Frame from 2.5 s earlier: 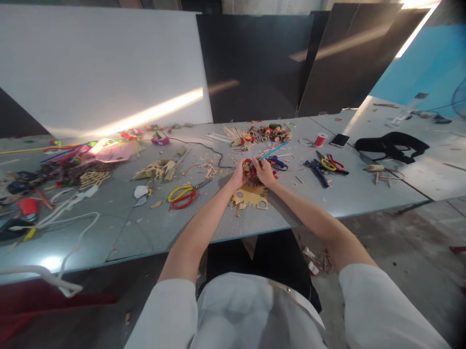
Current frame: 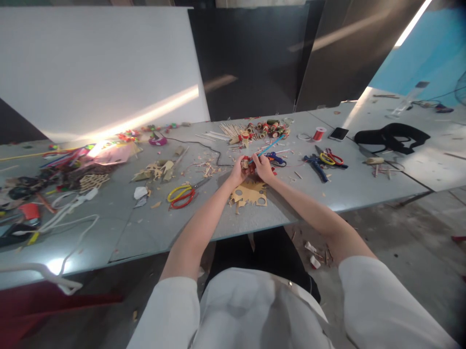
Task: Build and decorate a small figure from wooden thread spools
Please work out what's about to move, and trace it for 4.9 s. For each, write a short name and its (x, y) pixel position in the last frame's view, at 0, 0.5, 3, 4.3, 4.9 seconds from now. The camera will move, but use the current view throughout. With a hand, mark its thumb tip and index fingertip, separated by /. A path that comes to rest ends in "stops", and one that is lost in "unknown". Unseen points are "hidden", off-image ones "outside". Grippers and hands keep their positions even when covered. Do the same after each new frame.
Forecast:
thin blue stick: (271, 146) (270, 146) hidden (290, 175) (270, 186)

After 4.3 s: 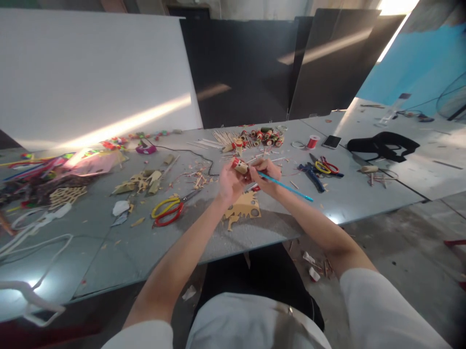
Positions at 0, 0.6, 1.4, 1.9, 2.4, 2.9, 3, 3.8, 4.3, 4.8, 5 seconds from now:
small red and wooden spool figure: (241, 168) (235, 175) (237, 175) (235, 175) (235, 176) (234, 176) (232, 176) (225, 175) (219, 175) stops
thin blue stick: (286, 187) (266, 198) (263, 198) (262, 198) (262, 198) (262, 198) (263, 199) (254, 193) (260, 185) (266, 176) (268, 175)
left hand: (230, 157)/(242, 163) (228, 165)/(235, 171) (230, 168)/(235, 173) (229, 167)/(234, 173) (230, 166)/(235, 172) (230, 168)/(234, 173) (228, 169)/(233, 173) (220, 160)/(229, 171) (209, 161)/(223, 169) stops
right hand: (251, 169)/(257, 172) (240, 184)/(242, 182) (239, 183)/(241, 184) (239, 183)/(241, 183) (238, 183)/(241, 184) (237, 185)/(239, 185) (236, 185)/(239, 184) (238, 178)/(236, 175) (251, 168)/(250, 168) (258, 158)/(257, 160) (261, 157)/(260, 158)

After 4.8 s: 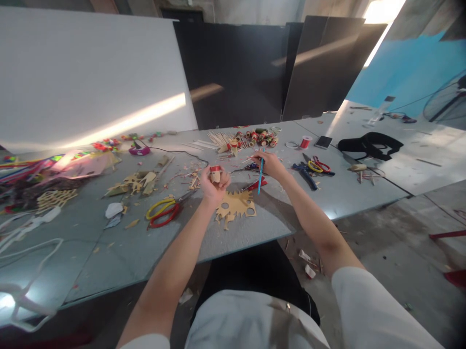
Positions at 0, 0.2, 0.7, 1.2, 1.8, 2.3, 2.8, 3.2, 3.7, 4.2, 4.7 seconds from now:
small red and wooden spool figure: (216, 174) (215, 175) (211, 174) (200, 172) (193, 174) (192, 174) (199, 172) (202, 171) (197, 171) (194, 175) (191, 178)
thin blue stick: (261, 175) (262, 175) (268, 168) (278, 160) (283, 159) (283, 159) (290, 150) (303, 148) (305, 147) (298, 148) (301, 146)
left hand: (205, 163)/(219, 170) (203, 163)/(219, 170) (201, 163)/(214, 169) (192, 163)/(203, 167) (186, 168)/(195, 171) (184, 167)/(195, 171) (201, 166)/(202, 171) (207, 170)/(204, 172) (201, 172)/(197, 170) (199, 180)/(190, 166) (201, 180)/(200, 171)
right hand: (253, 158)/(252, 160) (256, 157)/(255, 158) (270, 154)/(269, 152) (284, 146)/(282, 147) (288, 147)/(289, 150) (289, 149)/(288, 151) (285, 141)/(289, 147) (301, 130)/(301, 139) (307, 128)/(306, 139) (285, 134)/(289, 143) (291, 133)/(293, 143)

